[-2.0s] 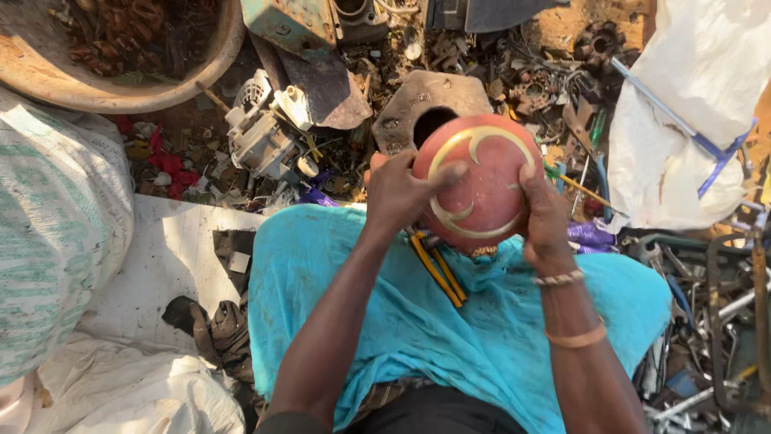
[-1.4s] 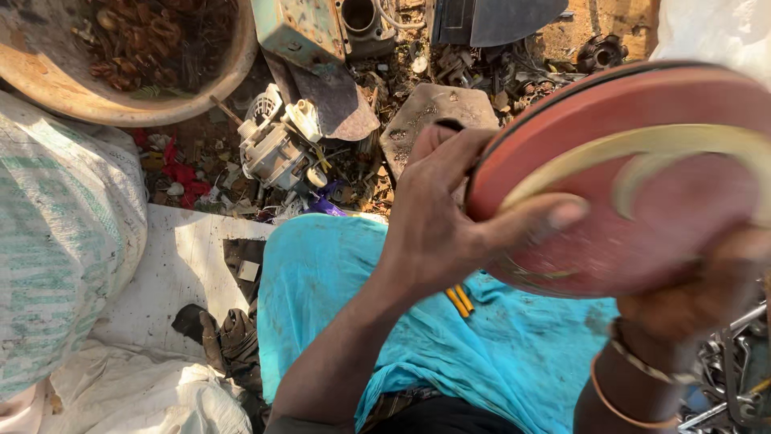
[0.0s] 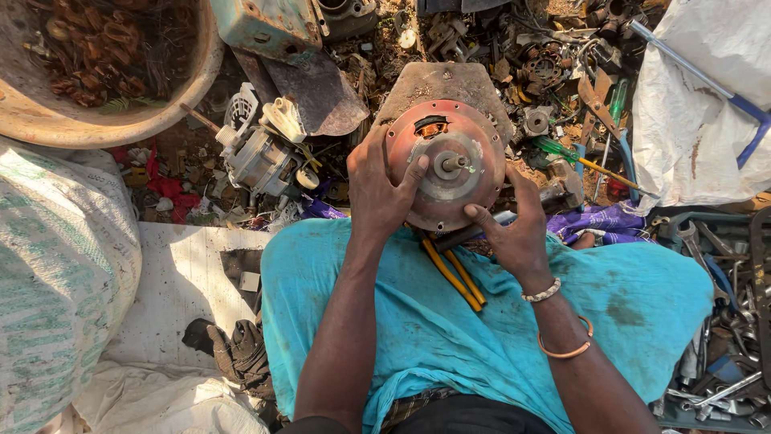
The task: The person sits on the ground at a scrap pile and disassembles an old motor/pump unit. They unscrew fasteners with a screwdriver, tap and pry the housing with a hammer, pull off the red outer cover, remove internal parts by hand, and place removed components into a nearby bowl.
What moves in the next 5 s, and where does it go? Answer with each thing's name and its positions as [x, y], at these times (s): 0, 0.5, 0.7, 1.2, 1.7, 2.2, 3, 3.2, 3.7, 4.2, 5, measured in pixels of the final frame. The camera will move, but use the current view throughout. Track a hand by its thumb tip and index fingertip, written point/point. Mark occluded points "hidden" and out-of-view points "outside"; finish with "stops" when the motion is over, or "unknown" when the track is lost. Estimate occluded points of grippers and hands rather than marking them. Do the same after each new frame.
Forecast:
red motor cover with gold pattern: hidden hidden hidden [471, 125] [461, 121] [458, 122] [501, 169] [660, 186] [490, 173] [491, 187] [498, 185]
reddish metal motor housing half: [443, 165] [444, 166] [448, 163] [462, 179] [463, 177] [459, 181] hidden hidden hidden hidden hidden
left hand: [427, 160]/[383, 123] [417, 158]/[388, 133] [409, 154]/[388, 133] [363, 127]/[400, 106] [412, 122]/[397, 109] [400, 119]/[413, 117] [439, 168]/[435, 119] [512, 275]/[468, 107] [473, 187]/[426, 156] [489, 202]/[434, 161] [485, 186]/[440, 156]
right hand: [469, 210]/[509, 166] [485, 190]/[500, 164] [486, 185]/[507, 156] [521, 171]/[522, 169] [474, 177]/[485, 162] [534, 124]/[501, 128] [585, 166]/[586, 135] [710, 267]/[712, 181] [553, 166]/[569, 129] [536, 179]/[533, 158] [546, 176]/[557, 152]

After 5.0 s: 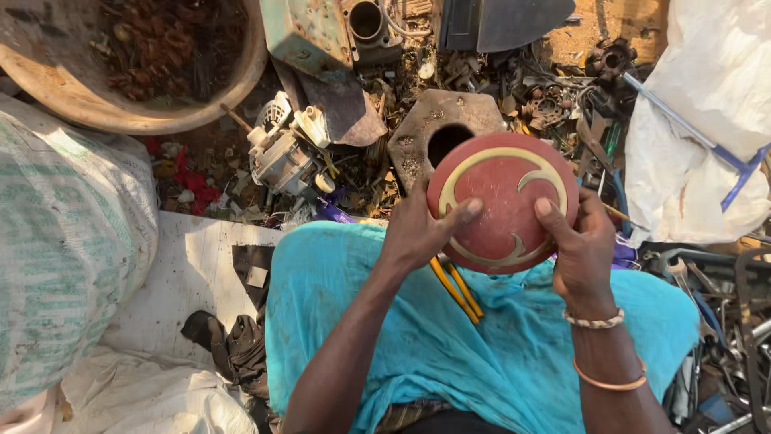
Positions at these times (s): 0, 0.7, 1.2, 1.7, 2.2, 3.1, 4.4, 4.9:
red motor cover with gold pattern: [502, 203] [501, 205] [488, 205] [645, 193] [631, 151] [539, 199] [649, 159] [475, 218]
left hand: [491, 198]/[450, 174] [485, 217]/[444, 177] [500, 210]/[443, 172] [544, 272]/[478, 154] [558, 254]/[487, 130] [503, 232]/[440, 177] [558, 254]/[499, 128] [470, 225]/[425, 178]
right hand: [546, 198]/[557, 179] [540, 208]/[560, 176] [528, 194]/[547, 157] [625, 220]/[640, 162] [682, 228]/[694, 167] [571, 212]/[575, 174] [680, 221]/[686, 173] [501, 212]/[521, 189]

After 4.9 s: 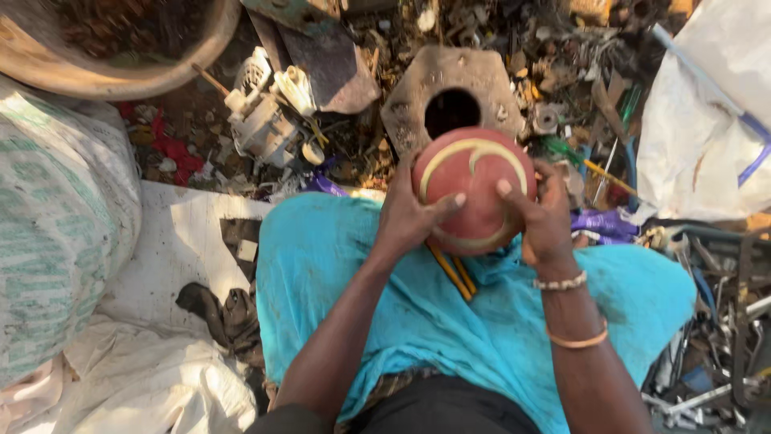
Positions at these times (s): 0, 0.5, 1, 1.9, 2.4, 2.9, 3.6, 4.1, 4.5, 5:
red motor cover with gold pattern: [473, 190] [704, 197] [495, 169] [499, 165] [705, 174] [507, 165] [606, 254] [590, 279] [627, 116] [612, 66]
reddish metal motor housing half: hidden hidden hidden hidden hidden hidden [474, 163] [483, 156] [485, 162] [456, 179]
metal rotor ring: hidden hidden hidden hidden hidden hidden [479, 150] [486, 149] [486, 157] [472, 169]
left hand: [467, 200]/[422, 146] [589, 340]/[502, 127] [483, 187]/[430, 129] [487, 190]/[427, 121] [619, 313]/[559, 101] [488, 193]/[440, 125] [509, 202]/[479, 115] [490, 183]/[472, 112] [496, 237]/[484, 125] [464, 237]/[445, 114]
right hand: [502, 185]/[525, 158] [699, 266]/outside [518, 172]/[542, 130] [521, 173]/[548, 136] [720, 258]/[753, 164] [527, 172]/[553, 134] [557, 297]/[560, 306] [548, 328]/[548, 334] [608, 161]/[642, 142] [559, 146]/[534, 133]

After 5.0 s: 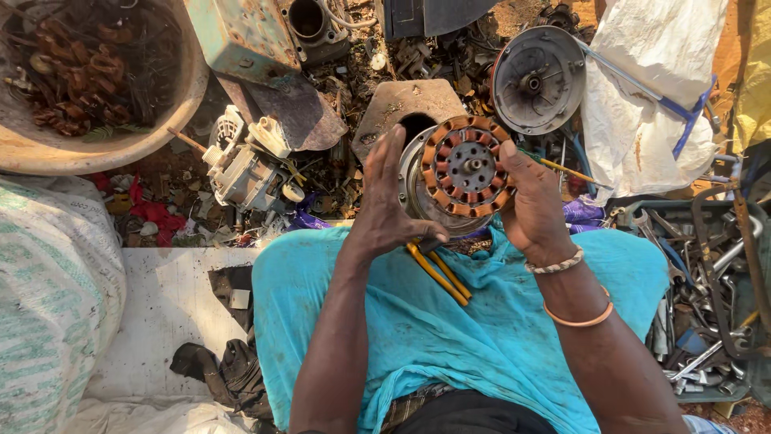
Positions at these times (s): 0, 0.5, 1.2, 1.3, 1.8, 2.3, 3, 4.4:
reddish metal motor housing half: [431, 193] [463, 200] [462, 202] [462, 203] [475, 198] [475, 175] [420, 155] [424, 145]
copper-wound stator with shaft: [470, 166] [534, 64] [502, 28] stops
metal rotor ring: [443, 181] [458, 200] [515, 226] [619, 141] hidden hidden hidden hidden
steel-handled hammer: [524, 204] [524, 204] [524, 204] [524, 204] [524, 204] [524, 204] [483, 217] [513, 163]
left hand: [449, 246]/[409, 136] [432, 198]/[421, 163] [442, 202]/[409, 161] [436, 193]/[407, 164] [439, 194]/[426, 194] [427, 179]/[420, 168] [383, 167]/[373, 137] [434, 200]/[388, 118]
right hand: [516, 147]/[492, 140] [575, 92]/[585, 80] [535, 207]/[540, 194] [610, 103]/[627, 83] [561, 165]/[581, 136] [531, 195]/[531, 176] [494, 183]/[525, 162] [475, 197]/[516, 147]

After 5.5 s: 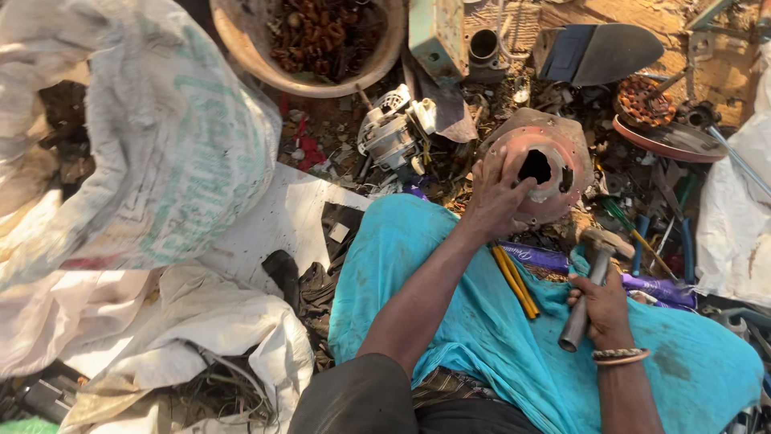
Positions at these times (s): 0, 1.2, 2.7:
right hand: [571, 268]/[590, 250] [590, 263]/[597, 251] [579, 299]/[573, 296]

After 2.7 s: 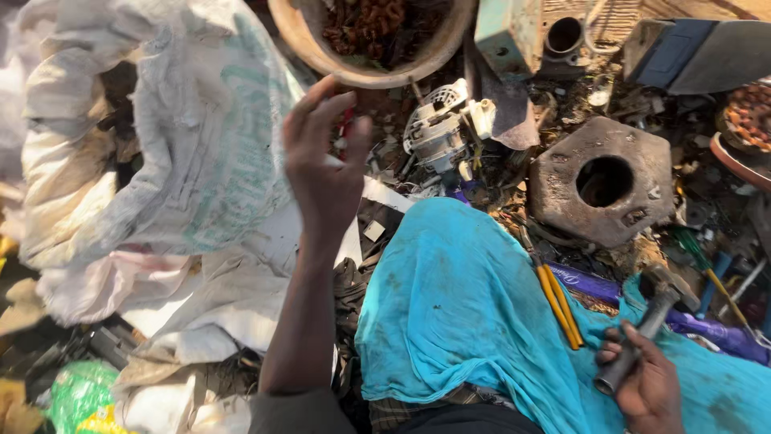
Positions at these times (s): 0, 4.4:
left hand: [371, 124]/[358, 101] outside

